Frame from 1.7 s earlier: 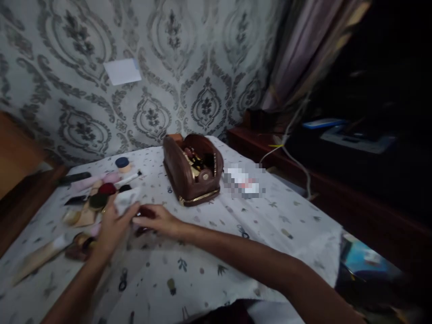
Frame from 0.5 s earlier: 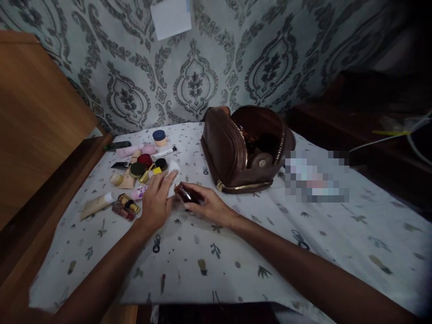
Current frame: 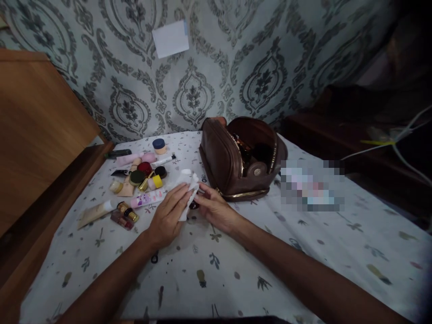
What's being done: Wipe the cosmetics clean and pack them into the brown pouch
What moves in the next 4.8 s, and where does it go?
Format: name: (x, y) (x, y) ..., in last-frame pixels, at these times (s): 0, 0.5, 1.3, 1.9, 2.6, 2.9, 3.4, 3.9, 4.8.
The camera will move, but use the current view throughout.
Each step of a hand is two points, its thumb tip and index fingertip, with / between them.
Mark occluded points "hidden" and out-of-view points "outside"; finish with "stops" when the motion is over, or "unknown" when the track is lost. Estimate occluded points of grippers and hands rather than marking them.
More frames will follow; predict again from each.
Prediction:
white wipe: (188, 191) (175, 189) (181, 187) (190, 190) (182, 195) (174, 194) (192, 193) (181, 201) (179, 214)
left hand: (186, 210)/(195, 191) (177, 198)/(181, 180) (179, 205)/(186, 185) (183, 209)/(194, 190) (182, 202)/(185, 183) (170, 189)/(169, 188) (187, 210)/(198, 196) (183, 199)/(188, 189) (191, 211)/(184, 206)
right hand: (193, 195)/(190, 185) (191, 193)/(185, 186) (198, 181)/(192, 186) (200, 180)/(190, 187) (196, 183)/(190, 187) (199, 183)/(194, 183) (198, 181)/(196, 180) (197, 183)/(196, 180) (198, 194)/(196, 180)

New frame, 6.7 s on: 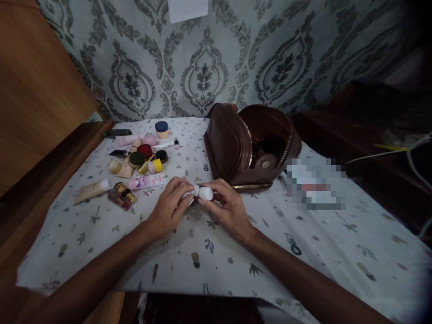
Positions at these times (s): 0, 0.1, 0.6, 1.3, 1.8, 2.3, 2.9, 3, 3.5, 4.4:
dark red bottle with white cap: (200, 193) (199, 194) (198, 197) (205, 194) (195, 190) (197, 192) (191, 190) (191, 190) (198, 193) (192, 191)
white wipe: (191, 192) (188, 190) (191, 190) (196, 194) (180, 192) (185, 191) (176, 189) (174, 188) (189, 195) (179, 195)
left hand: (191, 195)/(196, 193) (187, 190)/(192, 189) (188, 190)/(198, 184) (193, 202)/(200, 190) (182, 200)/(183, 186) (183, 200)/(190, 184) (176, 195)/(178, 181) (175, 195)/(176, 189) (182, 202)/(192, 185) (184, 203)/(172, 187)

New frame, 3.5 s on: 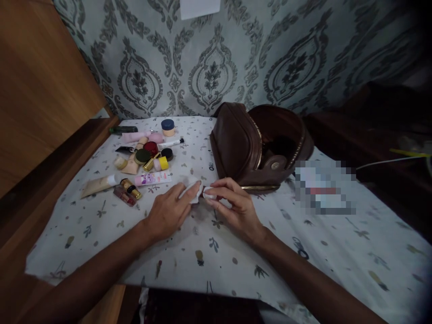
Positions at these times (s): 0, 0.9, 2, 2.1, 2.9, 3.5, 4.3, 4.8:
dark red bottle with white cap: (205, 192) (198, 189) (199, 189) (199, 189) (200, 195) (199, 196) (351, 104) (292, 139)
white wipe: (195, 193) (184, 193) (184, 193) (184, 193) (189, 199) (186, 201) (265, 198) (268, 203)
left hand: (188, 200)/(199, 184) (189, 201)/(177, 185) (178, 198)/(176, 194) (176, 197)/(176, 194) (186, 200)/(192, 182) (184, 204)/(187, 197) (245, 197)/(262, 161) (236, 205)/(277, 172)
right hand: (209, 199)/(204, 194) (209, 193)/(210, 185) (209, 193)/(210, 187) (209, 192)/(211, 187) (207, 200)/(205, 191) (206, 201)/(204, 193) (400, 87)/(395, 87) (303, 131)/(300, 136)

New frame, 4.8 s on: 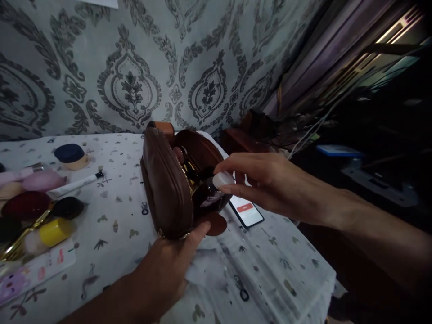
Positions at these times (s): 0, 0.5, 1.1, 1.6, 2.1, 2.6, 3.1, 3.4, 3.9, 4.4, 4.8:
dark red bottle with white cap: (211, 190) (205, 197) (216, 174) (213, 189) (202, 198) (206, 198) (205, 199) (204, 198) (208, 194) hidden hidden
white wipe: (203, 265) (203, 268) (200, 272) (204, 264) (204, 269) (202, 272) (201, 273) stops
left hand: (172, 270)/(206, 221) (173, 272)/(206, 222) (175, 278)/(202, 225) (182, 267)/(208, 223) (173, 273)/(208, 222) (183, 272)/(205, 224) unknown
right hand: (219, 184)/(218, 182) (211, 192)/(211, 193) (223, 170)/(222, 165) (218, 189)/(216, 184) (213, 194)/(212, 197) (215, 197)/(215, 196) (212, 196)/(213, 197) (206, 195)/(210, 193) (215, 190)/(212, 195) (208, 194)/(211, 196) (206, 203)/(214, 211)

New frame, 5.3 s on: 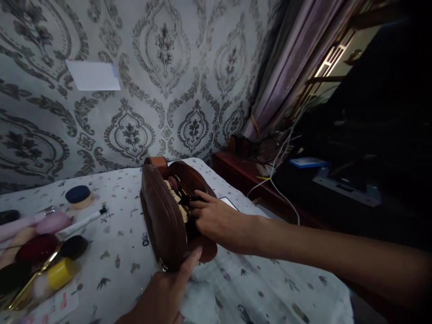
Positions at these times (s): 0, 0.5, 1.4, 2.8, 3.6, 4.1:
white wipe: (199, 302) (201, 299) outside outside outside (83, 291)
pink and white tube with purple print: (54, 309) (54, 309) (54, 309) (52, 297) (117, 269) (116, 293)
left hand: (184, 312)/(197, 246) (174, 307)/(198, 240) outside/(162, 288) outside (94, 322)/outside (93, 300)/(76, 269)
right hand: (202, 226)/(204, 231) (222, 223)/(215, 224) (211, 238)/(197, 240) outside (93, 322)/(83, 303) (93, 318)/outside

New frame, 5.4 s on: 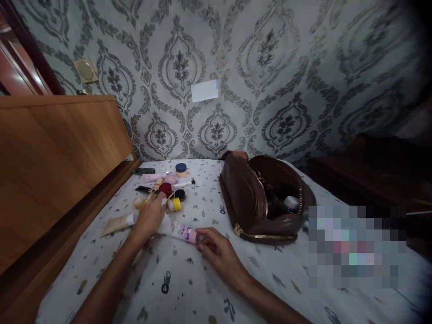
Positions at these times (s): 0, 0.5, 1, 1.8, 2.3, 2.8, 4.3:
white wipe: (164, 224) (150, 216) (151, 214) (151, 206) hidden hidden (146, 192)
pink and white tube with purple print: (183, 233) (189, 232) (191, 231) (189, 227) (191, 226) (188, 224) (184, 222)
left hand: (162, 203)/(166, 196) (157, 201)/(165, 190) (157, 200)/(164, 191) (168, 183)/(171, 181) (162, 154)/(161, 163) (152, 159)/(154, 159) (161, 183)/(158, 182)

